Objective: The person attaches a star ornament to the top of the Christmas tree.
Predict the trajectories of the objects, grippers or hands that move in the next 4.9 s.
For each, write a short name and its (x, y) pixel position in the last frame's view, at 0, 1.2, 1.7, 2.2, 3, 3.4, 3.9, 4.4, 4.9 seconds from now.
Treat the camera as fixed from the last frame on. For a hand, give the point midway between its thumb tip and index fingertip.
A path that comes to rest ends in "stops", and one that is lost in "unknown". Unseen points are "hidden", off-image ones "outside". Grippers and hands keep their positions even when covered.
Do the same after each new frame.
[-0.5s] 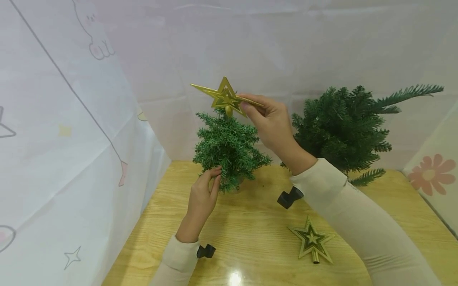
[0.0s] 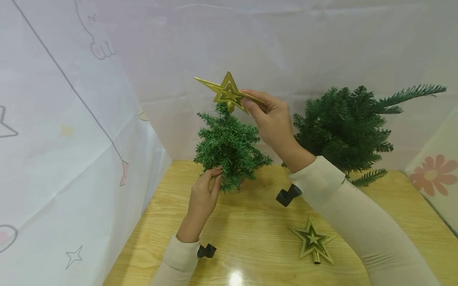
gold star tree topper: (229, 91) (229, 83) (229, 78) (227, 73) (226, 71) stops
right hand: (237, 97) (236, 88) (236, 82) (234, 77) (233, 75) (232, 77) (232, 75) (231, 74) (231, 70)

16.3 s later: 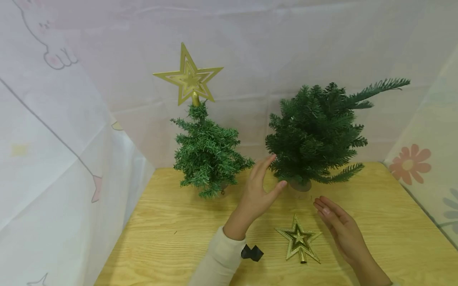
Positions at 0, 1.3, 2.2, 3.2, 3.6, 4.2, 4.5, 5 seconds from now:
right hand: (318, 204) (301, 224) (298, 235) stops

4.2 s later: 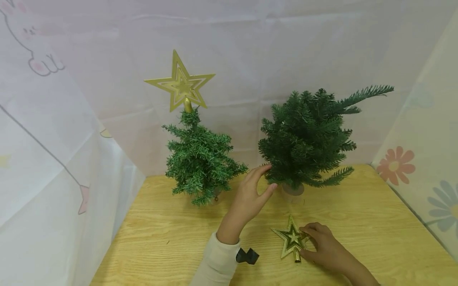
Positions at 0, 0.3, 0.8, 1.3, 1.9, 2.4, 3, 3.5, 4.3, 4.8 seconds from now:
gold star tree topper: (293, 238) (293, 238) (294, 236) (294, 236) (295, 237) (294, 239) (296, 236) (296, 235) (298, 232) (299, 229)
right hand: (292, 241) (292, 242) (292, 241) (292, 240) (294, 235) (296, 235) (299, 230) (300, 229) (302, 227) (304, 225)

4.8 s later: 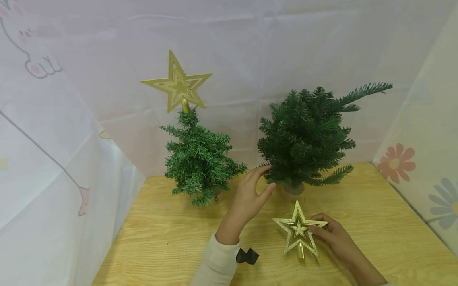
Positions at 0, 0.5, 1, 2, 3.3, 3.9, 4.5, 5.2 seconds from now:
gold star tree topper: (299, 229) (302, 226) (305, 224) (305, 217) (311, 202) (312, 194) (316, 191) (319, 184)
right hand: (305, 224) (308, 224) (310, 222) (313, 215) (323, 199) (324, 194) (328, 191) (331, 185)

